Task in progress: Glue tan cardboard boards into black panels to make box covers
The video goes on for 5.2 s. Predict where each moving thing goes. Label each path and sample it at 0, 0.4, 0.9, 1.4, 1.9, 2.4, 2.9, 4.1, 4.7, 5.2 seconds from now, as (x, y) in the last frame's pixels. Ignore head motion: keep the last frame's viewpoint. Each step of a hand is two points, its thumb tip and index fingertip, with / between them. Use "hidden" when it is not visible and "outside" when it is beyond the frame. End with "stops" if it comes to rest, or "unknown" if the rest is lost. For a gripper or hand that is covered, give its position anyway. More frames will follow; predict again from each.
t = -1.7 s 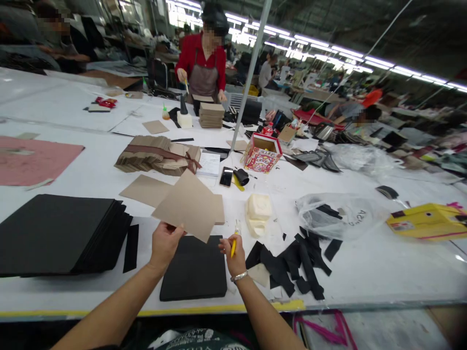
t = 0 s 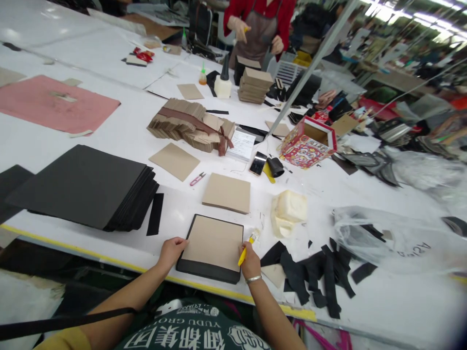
yellow-handled glue brush: (245, 252) (243, 251) (242, 250) (241, 249) (245, 248) (237, 241) (222, 226) (293, 269) (287, 255) (280, 252)
black fabric strip: hidden hidden hidden hidden hidden hidden hidden (272, 266) (247, 243) (246, 242)
black fabric strip: hidden hidden hidden hidden hidden hidden hidden hidden (239, 242) (180, 221)
left hand: (188, 241)/(186, 246) (188, 241)/(187, 245) (187, 240)/(186, 245) (186, 241)/(185, 245) (188, 241)/(187, 239) (208, 254)/(214, 239) (205, 256)/(214, 249) (207, 259)/(216, 242) (232, 251)/(229, 253) (179, 227)/(177, 226)
right hand: (241, 247)/(241, 247) (241, 248)/(240, 247) (239, 247)/(239, 245) (238, 247)/(239, 246) (241, 247)/(244, 243) (229, 239)/(229, 231) (220, 222)/(218, 223) (284, 264)/(289, 259) (271, 248)/(280, 244) (264, 247)/(272, 241)

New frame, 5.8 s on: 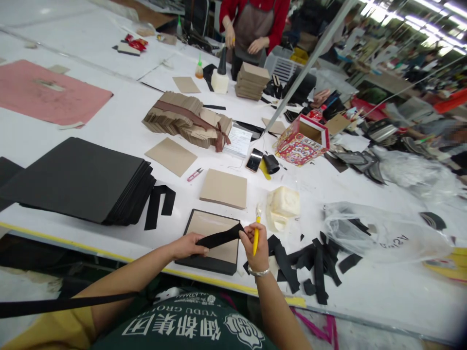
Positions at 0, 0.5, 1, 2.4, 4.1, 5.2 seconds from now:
yellow-handled glue brush: (256, 235) (250, 233) (244, 230) (223, 231) (242, 257) (300, 243)
black panel: (73, 179) (73, 179) (73, 179) (73, 179) (172, 226) (210, 245)
black fabric strip: (220, 237) (219, 223) (217, 221) (220, 221) (220, 221) hidden
left hand: (210, 251)/(209, 251) (200, 219)/(196, 224) (199, 216)/(195, 221) (204, 239)/(210, 221) (146, 234)/(142, 227) unknown
right hand: (241, 234)/(249, 228) (242, 229)/(247, 226) (239, 226)/(242, 224) (223, 232)/(219, 227) (234, 253)/(235, 248) (298, 239)/(292, 235)

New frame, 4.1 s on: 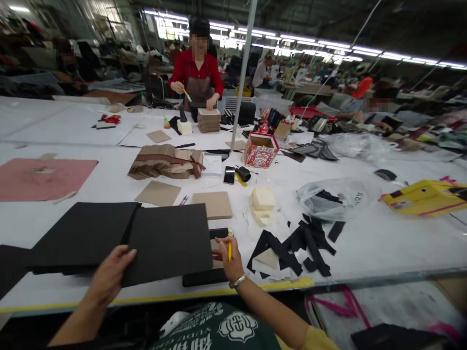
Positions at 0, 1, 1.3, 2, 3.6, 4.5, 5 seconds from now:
yellow-handled glue brush: (230, 247) (278, 225) (269, 218) (284, 221) hidden (237, 215) (235, 222)
tan cardboard board: (212, 204) (212, 204) (212, 204) (212, 204) (212, 204) (202, 194) (196, 215)
black panel: (169, 243) (210, 257) stops
right hand: (223, 245)/(223, 242) (275, 222)/(271, 221) (266, 216)/(264, 218) (279, 216)/(278, 220) unknown

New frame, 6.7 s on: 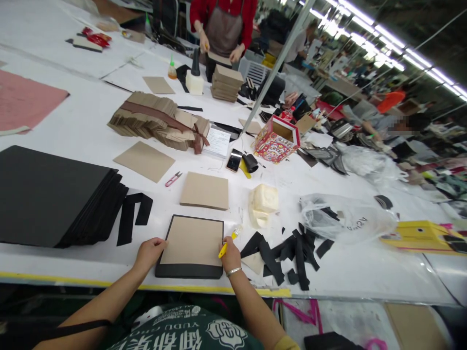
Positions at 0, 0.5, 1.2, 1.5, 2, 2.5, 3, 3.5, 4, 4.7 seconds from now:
yellow-handled glue brush: (226, 246) (224, 244) (227, 239) (206, 224) (222, 225) (230, 227) (220, 236) (215, 247) (224, 228) (224, 224)
black fabric strip: (129, 213) (129, 213) (129, 213) (129, 213) (129, 213) (129, 213) (143, 205) (189, 253) (196, 228) (198, 224)
left hand: (167, 241)/(166, 247) (165, 241)/(163, 246) (166, 240)/(164, 239) (185, 255)/(192, 248) (183, 257)/(192, 248) (162, 225)/(171, 217) (157, 210)/(156, 209) (177, 254)/(177, 253) (177, 222)/(171, 229) (179, 219)/(173, 225)
right hand: (222, 245)/(223, 242) (220, 243)/(221, 241) (220, 243)/(223, 239) (208, 220)/(204, 222) (217, 223)/(217, 224) (227, 224)/(226, 225) (212, 233)/(210, 227) (204, 251)/(209, 244) (217, 228)/(221, 223) (218, 223)/(221, 220)

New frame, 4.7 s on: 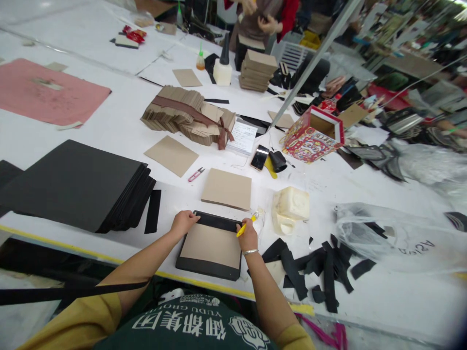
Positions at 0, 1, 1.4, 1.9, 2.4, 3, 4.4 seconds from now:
yellow-handled glue brush: (244, 227) (232, 225) (244, 237) (238, 236) (242, 258) (247, 250) hidden
black panel: (69, 185) (69, 185) (69, 185) (67, 184) (190, 234) (211, 247) (211, 248)
left hand: (199, 217)/(193, 222) (207, 234)/(211, 221) (175, 234)/(179, 221) (23, 177)/outside (166, 232)/(168, 227) (189, 241)/(184, 244) (229, 219)/(230, 205)
right hand: (238, 226)/(241, 222) (229, 229)/(227, 224) (241, 238)/(238, 229) (228, 237)/(229, 227) (233, 255)/(240, 242) (240, 251)/(243, 243) unknown

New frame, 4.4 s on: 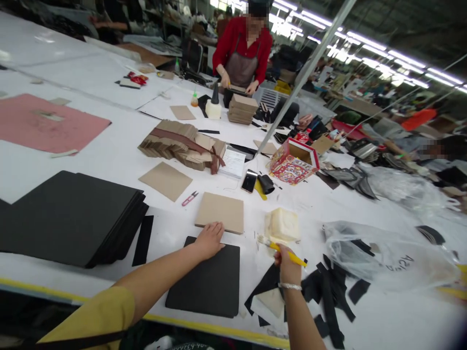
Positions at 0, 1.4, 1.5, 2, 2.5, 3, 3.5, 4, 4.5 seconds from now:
yellow-handled glue brush: hidden (254, 214) (253, 226) (274, 256) (254, 253) (248, 259) (251, 292) (244, 277) (241, 273)
tan cardboard board: (220, 212) (220, 212) (220, 212) (221, 213) (207, 190) (204, 223) (207, 283) (206, 272) (206, 270)
left hand: (223, 244)/(224, 229) (222, 239)/(225, 229) (222, 236)/(224, 227) (222, 229)/(224, 223) (202, 203)/(200, 202) (183, 240)/(181, 238) (176, 276)/(176, 278) (180, 262)/(179, 267) (180, 263)/(179, 266)

